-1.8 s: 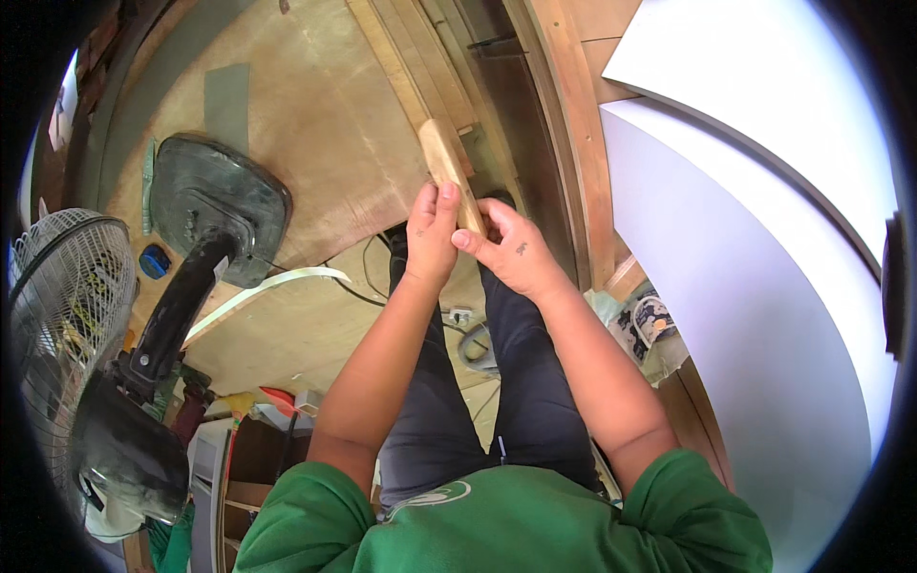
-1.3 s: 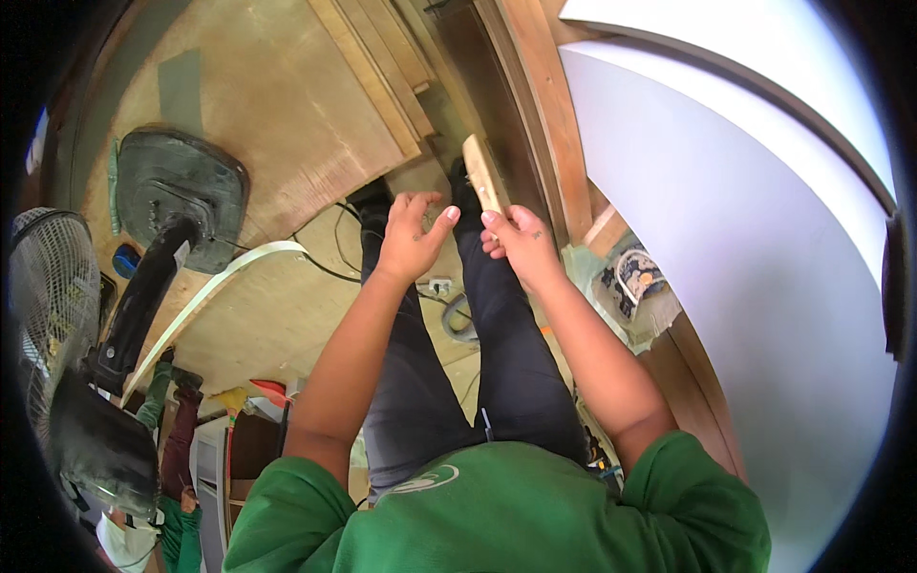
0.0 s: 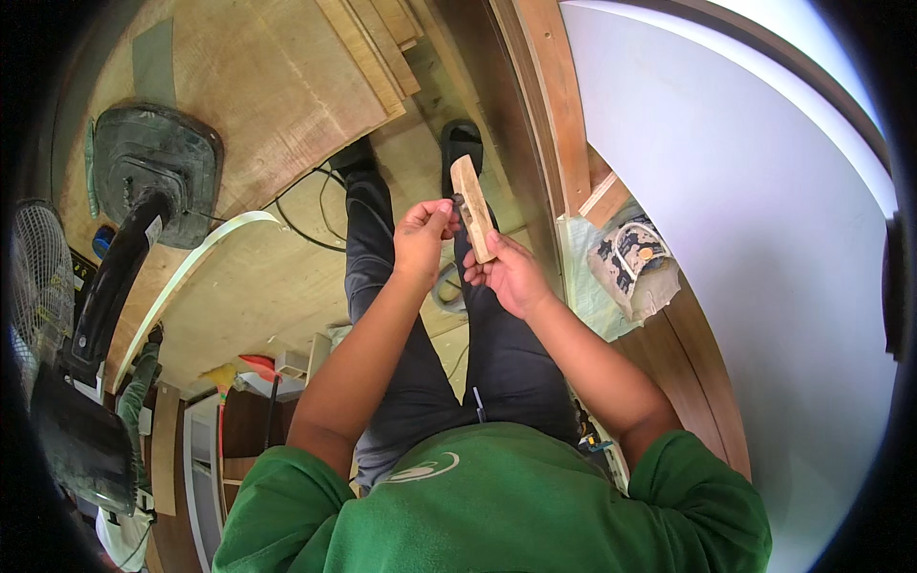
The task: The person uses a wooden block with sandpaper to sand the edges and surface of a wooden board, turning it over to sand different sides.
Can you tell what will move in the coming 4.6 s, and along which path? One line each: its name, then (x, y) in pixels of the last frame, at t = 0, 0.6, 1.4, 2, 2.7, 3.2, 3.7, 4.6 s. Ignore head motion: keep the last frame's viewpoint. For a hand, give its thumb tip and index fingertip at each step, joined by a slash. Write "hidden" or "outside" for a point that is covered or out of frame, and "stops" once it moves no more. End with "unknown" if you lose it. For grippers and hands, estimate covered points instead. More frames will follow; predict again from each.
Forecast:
small wooden block plane: (473, 209) (439, 226) (437, 230) (448, 222) (450, 203) outside outside outside
left hand: (449, 206)/(451, 201) (447, 230)/(443, 231) (442, 233)/(439, 237) (450, 227)/(448, 228) (451, 207)/(456, 199) outside outside outside
right hand: (487, 236)/(474, 239) (550, 228)/(557, 237) (558, 219)/(556, 224) (518, 272)/(515, 277) (528, 212)/(524, 209) (520, 263)/(526, 242) (469, 350)/(478, 324) (456, 351)/(464, 330)

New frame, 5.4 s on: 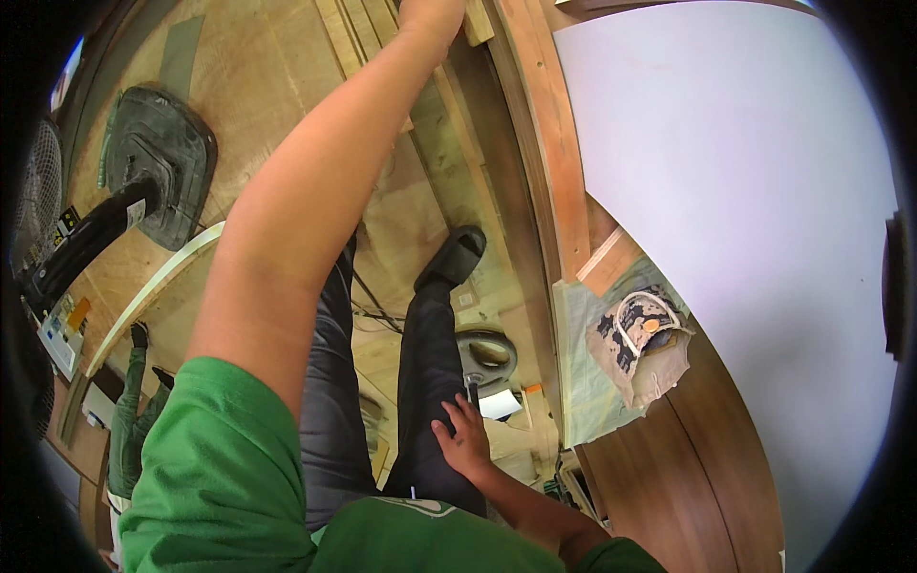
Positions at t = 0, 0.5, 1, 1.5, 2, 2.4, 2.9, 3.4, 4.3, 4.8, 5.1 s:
small wooden block plane: (476, 17) (482, 35) (476, 26) (478, 23) (493, 88) (504, 194) (463, 266) (459, 295) (447, 307) (504, 310) (523, 303)
left hand: outside outside outside outside (489, 62)/(471, 83) (508, 183)/(488, 179) (458, 288)/(445, 253) (446, 319)/(454, 290) (438, 267)/(478, 282) (421, 206)/(432, 196) (480, 298)/(475, 276)
right hand: (435, 424)/(445, 403) (439, 424)/(449, 403) (445, 424)/(454, 404) (449, 423)/(458, 403) (454, 422)/(462, 403) (453, 421)/(463, 401) (492, 326)/(481, 317) (501, 302)/(463, 293) (479, 300)/(443, 293) (512, 310)/(495, 302) (539, 313)/(523, 307)

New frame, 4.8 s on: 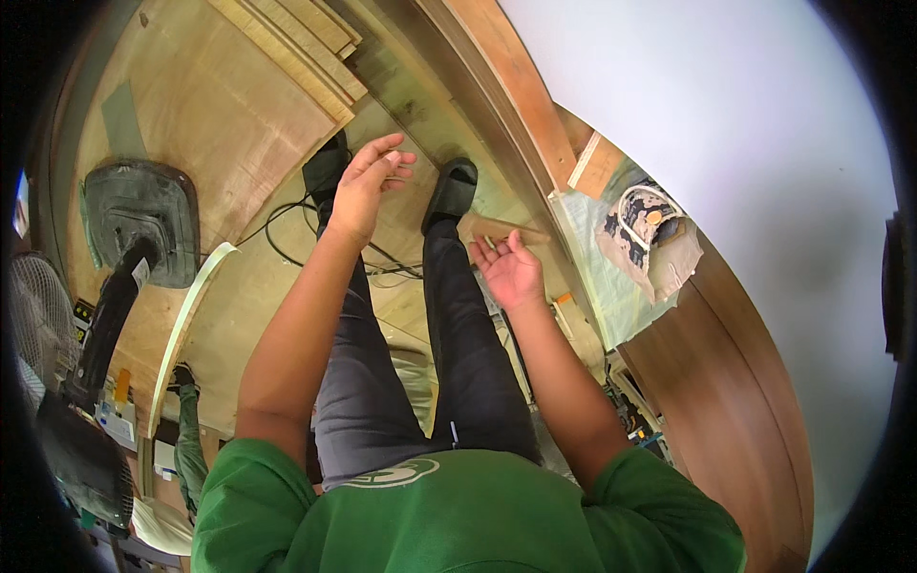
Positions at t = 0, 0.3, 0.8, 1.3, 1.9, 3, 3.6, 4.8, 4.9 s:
small wooden block plane: (507, 232) (525, 220) (529, 204) (534, 199) (532, 196) (502, 140) (454, 69) (332, 54) (350, 81)
left hand: (396, 159)/(405, 146) (481, 227)/(472, 207) (527, 202)/(522, 196) (546, 205)/(534, 198) (546, 199)/(527, 198) (513, 142)/(496, 146) (465, 61)/(447, 71) (333, 50)/(319, 43) (355, 79)/(337, 68)
right hand: (514, 230)/(497, 227) (543, 226)/(526, 224) (558, 217)/(530, 208) (563, 225)/(538, 216) (559, 222)/(536, 214) (532, 175)/(510, 167) (489, 99)/(461, 100) (361, 64)/(349, 66) (371, 88)/(361, 87)

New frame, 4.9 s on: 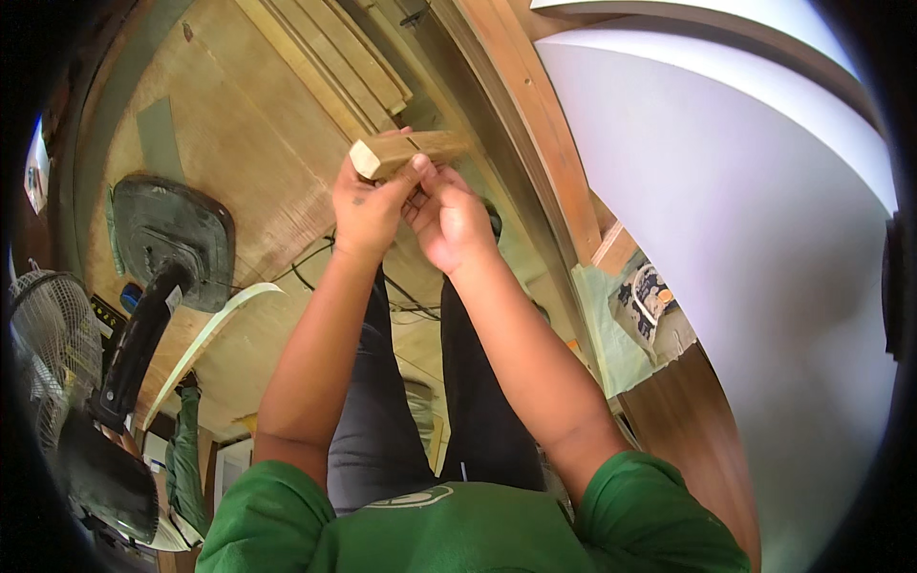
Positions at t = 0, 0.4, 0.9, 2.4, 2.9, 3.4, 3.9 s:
small wooden block plane: (411, 152) (450, 208) (443, 220) (561, 270) (558, 265) (540, 220) (512, 155)
left hand: (419, 155)/(400, 136) (455, 226)/(433, 191) (443, 233)/(427, 208) (570, 273)/(554, 265) (567, 270)/(553, 262) (552, 223)/(536, 216) (525, 152)/(508, 153)
right hand: (430, 161)/(420, 156) (446, 221)/(435, 202) (438, 270)/(436, 272) (582, 291)/(560, 281) (579, 290)/(557, 281) (568, 251)/(543, 242) (544, 188)/(517, 180)

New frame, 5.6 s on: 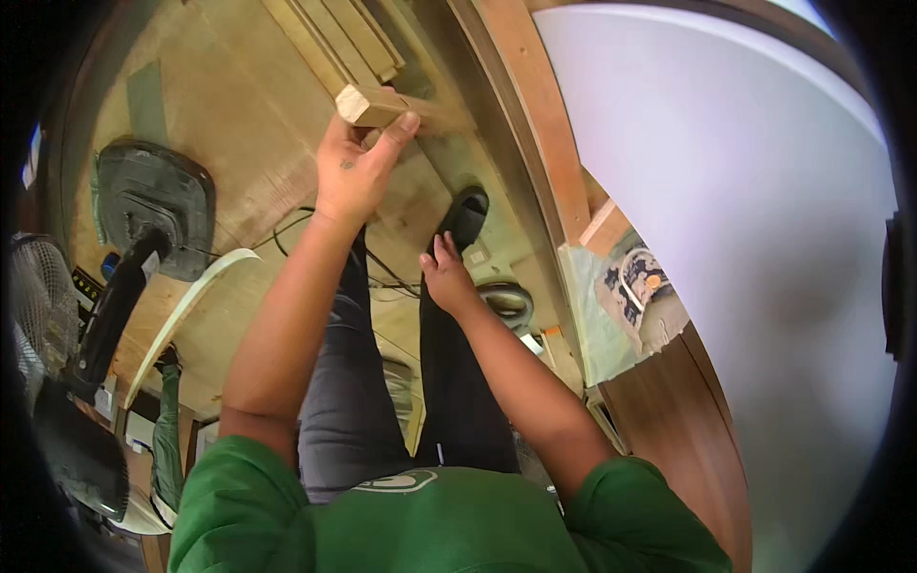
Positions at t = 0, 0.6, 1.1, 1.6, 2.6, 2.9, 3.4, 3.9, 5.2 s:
small wooden block plane: (394, 110) (471, 249) (494, 247) (548, 250) (540, 228) (535, 208) (512, 152) (491, 98) (376, 47)
left hand: (414, 133)/(394, 111) (476, 240)/(469, 236) (498, 243)/(494, 236) (556, 255)/(546, 247) (549, 232)/(537, 223) (544, 209)/(535, 204) (523, 151)/(514, 149) (503, 98)/(491, 102) (364, 19)/(366, 30)
right hand: (437, 251)/(436, 248) (552, 245)/(541, 260) (550, 264)/(536, 276) (567, 274)/(544, 265) (565, 257)/(539, 248) (563, 239)/(535, 229) (546, 189)/(518, 183) (529, 140)/(496, 136) (410, 79)/(394, 82)

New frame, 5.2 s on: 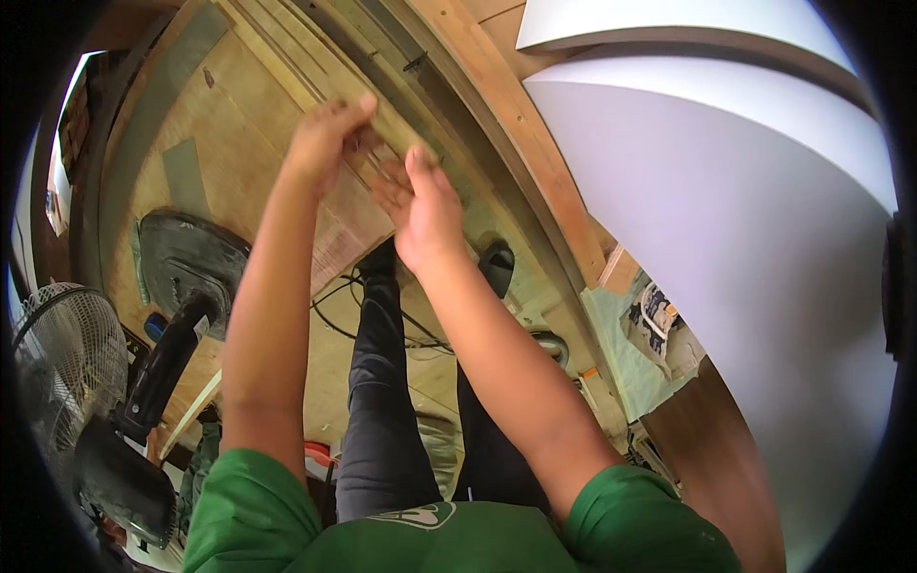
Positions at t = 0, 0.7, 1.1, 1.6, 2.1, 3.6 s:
small wooden block plane: (384, 122) (441, 218) (501, 273) (594, 323) (558, 278) (448, 162)
left hand: (370, 96)/(373, 105) (440, 225)/(426, 201) (495, 254)/(506, 248) (598, 313)/(597, 303) (551, 261)/(553, 249) (421, 131)/(452, 133)
right hand: (418, 150)/(405, 152) (453, 303)/(451, 313) (550, 315)/(551, 306) (569, 370)/(567, 370) (582, 349)/(578, 346) outside

